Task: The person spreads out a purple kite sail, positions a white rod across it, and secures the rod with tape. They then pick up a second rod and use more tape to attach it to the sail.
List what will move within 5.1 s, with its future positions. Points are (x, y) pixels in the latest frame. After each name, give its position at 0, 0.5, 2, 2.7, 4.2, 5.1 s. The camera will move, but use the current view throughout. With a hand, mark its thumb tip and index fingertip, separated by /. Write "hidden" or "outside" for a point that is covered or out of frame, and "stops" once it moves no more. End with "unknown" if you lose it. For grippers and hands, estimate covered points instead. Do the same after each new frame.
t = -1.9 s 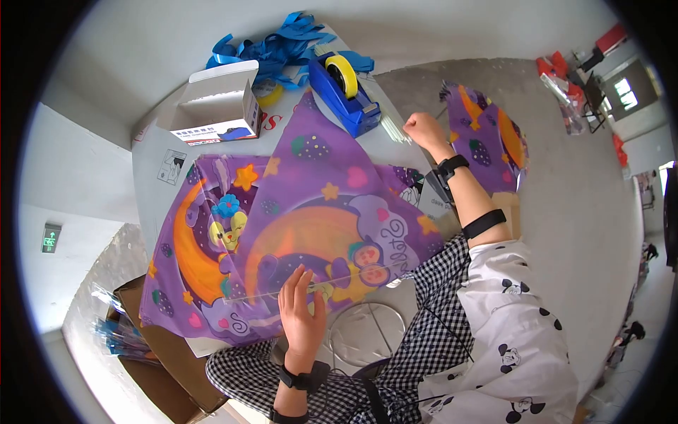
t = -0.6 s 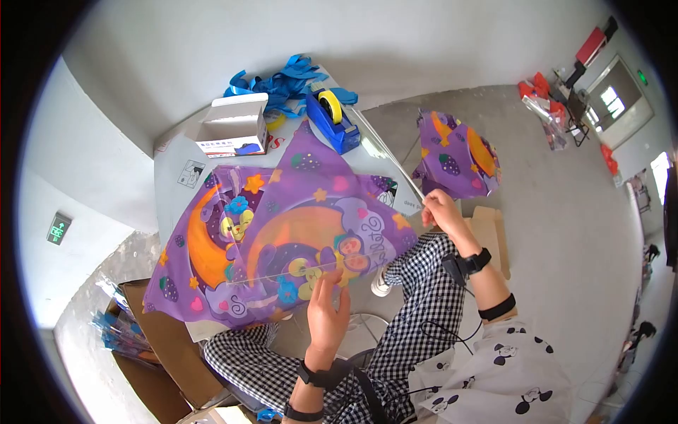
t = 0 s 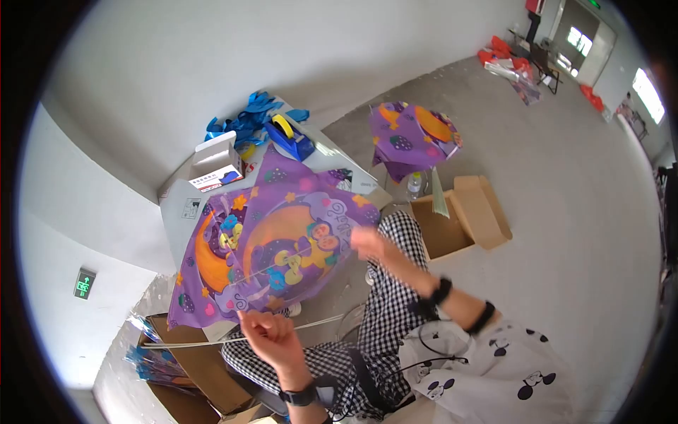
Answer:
thin white rod: (244, 339) (228, 342) (229, 317) (233, 321) (261, 266) (227, 278)
thin white rod: (244, 341) (228, 343) (229, 318) (233, 322) (262, 266) (226, 279)
left hand: (238, 314)/(263, 331) (235, 320)/(252, 335) (245, 285)/(252, 293) (245, 290)/(254, 301) (273, 296)/(289, 298) (259, 306)/(249, 305)
right hand: (363, 252)/(354, 237) (362, 153)/(358, 162) (215, 184)/(210, 185) (212, 179)/(210, 180) (278, 266)/(274, 271) (254, 299)/(250, 294)

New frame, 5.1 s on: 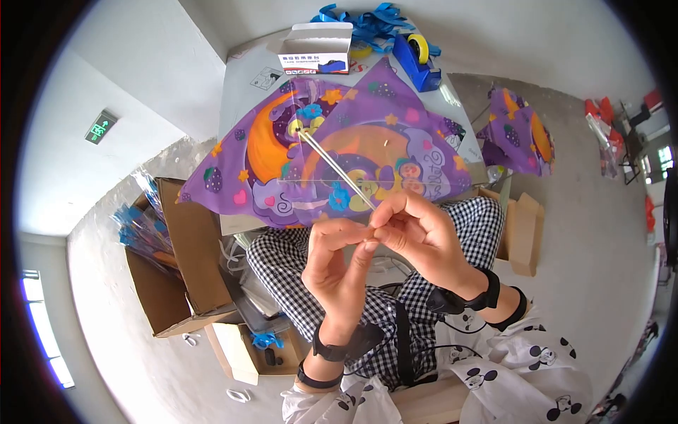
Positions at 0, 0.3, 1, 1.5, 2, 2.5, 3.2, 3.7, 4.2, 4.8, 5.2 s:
thin white rod: (350, 182) (360, 213) (364, 241) (373, 248) (393, 258) (389, 257) (397, 256) (400, 254) stops
thin white rod: (347, 184) (360, 214) (364, 242) (373, 249) (394, 259) (389, 259) (399, 267) (396, 260) (401, 257) stops
small plastic rod connector: hidden hidden hidden hidden (322, 258) (337, 254) (313, 258) (329, 265) stops
left hand: (373, 240)/(361, 235) (327, 231)/(318, 232) (338, 237)/(333, 243) (353, 250)/(340, 256) (318, 257)/(318, 252) (335, 255)/(324, 263) (306, 264)/(308, 253) (327, 269)/(329, 256) (331, 263)/(333, 251) stops
right hand: (381, 231)/(377, 221) (391, 245)/(399, 243) (380, 251)/(378, 247) (390, 249)/(389, 250) (404, 261)/(407, 259) (399, 259)/(400, 254) (411, 260)/(412, 257) (410, 258)/(413, 254) (411, 259)/(416, 249) (412, 255)/(417, 244) (409, 258)/(413, 244)

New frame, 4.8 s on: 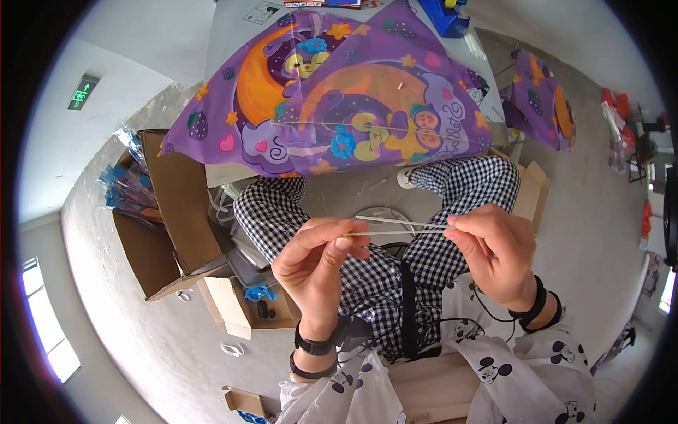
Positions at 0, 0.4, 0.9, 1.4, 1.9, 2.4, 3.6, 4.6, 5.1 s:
thin white rod: (434, 226) (432, 228) (425, 223) (496, 191) (501, 175) (464, 217) (467, 240) (472, 233) (470, 230)
thin white rod: (434, 232) (432, 233) (424, 230) (495, 199) (501, 183) (458, 230) (461, 250) (464, 240) (462, 236)
small plastic rod connector: (400, 86) (400, 86) (400, 86) (404, 83) (406, 108) (409, 185) hidden hidden (413, 204)
left hand: (346, 239)/(347, 226) (342, 239)/(343, 225) (414, 233)/(359, 169) (405, 85)/(396, 83) (428, 98)/(421, 97) (387, 197)/(394, 181) (391, 227)/(395, 215) (389, 219)/(405, 208) (400, 221)/(409, 210)
right hand: (444, 233)/(455, 222) (441, 236)/(452, 222) (432, 228)/(441, 222) (500, 199)/(504, 200) (506, 182)/(508, 183) (465, 229)/(472, 222) (465, 249)/(474, 245) (470, 240)/(478, 238) (467, 240)/(473, 230)

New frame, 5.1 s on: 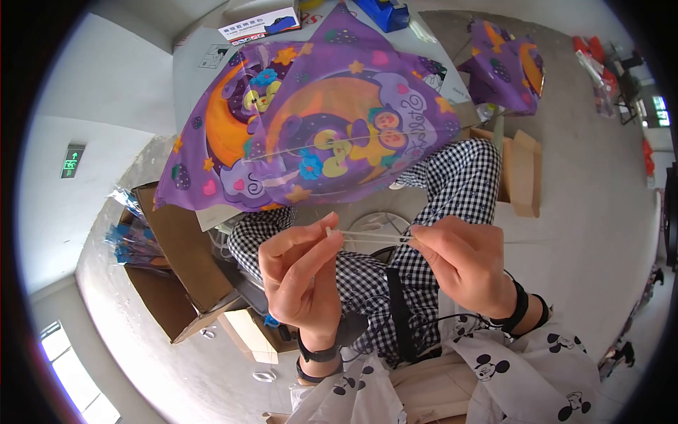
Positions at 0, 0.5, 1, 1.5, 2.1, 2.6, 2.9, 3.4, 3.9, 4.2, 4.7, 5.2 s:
thin white rod: (413, 237) (405, 237) (396, 238) (379, 239) (373, 227) (354, 217) (330, 192) (297, 174) (323, 104) (338, 91) (365, 79) (327, 87)
thin white rod: (409, 244) (404, 242) (398, 248) (378, 250) (369, 232) (354, 227) (330, 203) (300, 184) (318, 115) (336, 99) (361, 102) (336, 92)
small plastic rod connector: (329, 231) (330, 227) (321, 232) (367, 242) hidden hidden hidden hidden hidden hidden hidden hidden
left hand: (338, 243)/(334, 234) (331, 239)/(318, 238) (329, 246)/(313, 224) (361, 257)/(351, 229) (345, 222)/(345, 222) (331, 218)/(333, 218) (313, 191)/(316, 197) (273, 178)/(277, 183) (273, 118)/(277, 121) (293, 108)/(294, 109) (337, 143)/(304, 117) (291, 111)/(297, 108)
right hand: (418, 246)/(417, 236) (410, 246)/(411, 233) (399, 246)/(402, 239) (385, 244)/(387, 239) (356, 237)/(346, 217) (349, 228)/(349, 228) (328, 201)/(331, 205) (297, 180)/(304, 185) (316, 113)/(323, 117) (335, 97)/(341, 99) (357, 84)/(358, 88) (302, 101)/(304, 97)

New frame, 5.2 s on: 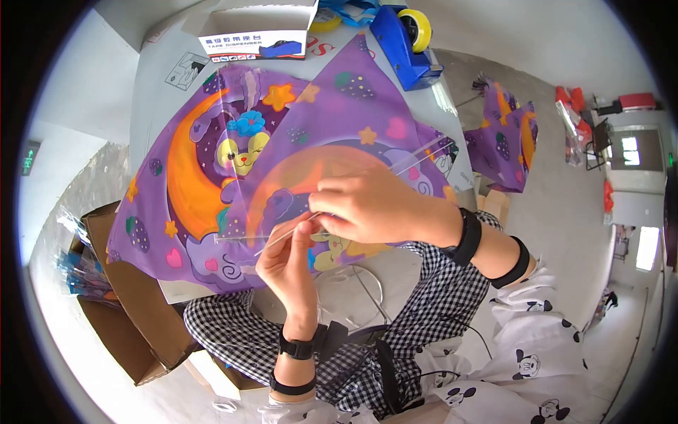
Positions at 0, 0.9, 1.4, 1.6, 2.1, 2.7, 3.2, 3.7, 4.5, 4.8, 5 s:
thin white rod: (355, 199) (384, 266) (305, 111) (290, 100) (292, 94) (291, 93) (296, 84) (305, 84) (290, 83) (294, 88) (291, 84)
left hand: (303, 223)/(308, 215) (274, 279)/(282, 272) (304, 197)/(294, 173) (297, 175)/(285, 152) stops
right hand: (321, 216)/(324, 209) (381, 231)/(387, 227) (326, 98)/(328, 98) (321, 91)/(321, 92) (321, 87)/(321, 87) (319, 86)/(320, 84) (322, 79)/(317, 72) (327, 86)/(319, 83) (321, 87)/(315, 86) stops

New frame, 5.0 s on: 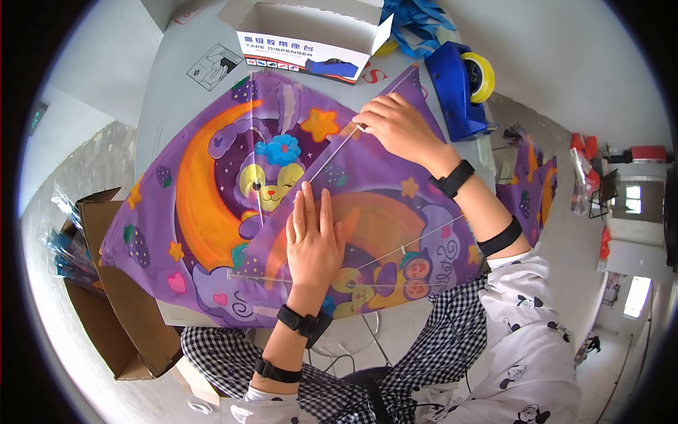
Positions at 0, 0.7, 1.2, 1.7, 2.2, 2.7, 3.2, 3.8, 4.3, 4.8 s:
purple kite sail: (366, 212) (366, 212) (366, 212) (366, 212) (359, 231) (326, 248) (277, 250) (288, 224) (292, 229) (292, 229)
thin white rod: (356, 128) (397, 168) (397, 168) (397, 168) (397, 168) (397, 168) (397, 168) (397, 168) (397, 168) (453, 196)
thin white rod: (403, 247) (403, 247) (404, 248) (401, 240) (420, 213) (414, 151) (420, 160) (472, 208) (438, 143) (438, 143)
small plastic rod connector: (361, 128) (407, 172) (407, 172) (407, 172) (407, 172) (407, 172) (407, 172) (407, 172) (407, 172) (457, 199)
small plastic rod connector: (403, 250) (403, 250) (405, 251) (402, 243) (419, 214) (409, 148) hidden hidden (435, 137) (435, 137)
left hand: (335, 223)/(323, 193) (335, 224)/(324, 194) (319, 320)/(311, 300) (304, 342)/(293, 336) (293, 331)/(290, 331) (209, 336)/(206, 319) (155, 211)/(155, 201) (180, 139)/(180, 118) (378, 204)/(385, 179) (376, 200)/(384, 177)
right hand: (369, 128)/(360, 122) (444, 241)/(441, 226) (413, 262)/(418, 254) (410, 241)/(413, 240) (432, 219)/(436, 216) (408, 165)/(413, 147) (417, 183)/(426, 163) (468, 219)/(478, 210) (449, 173)/(452, 164) (446, 213)/(450, 213)

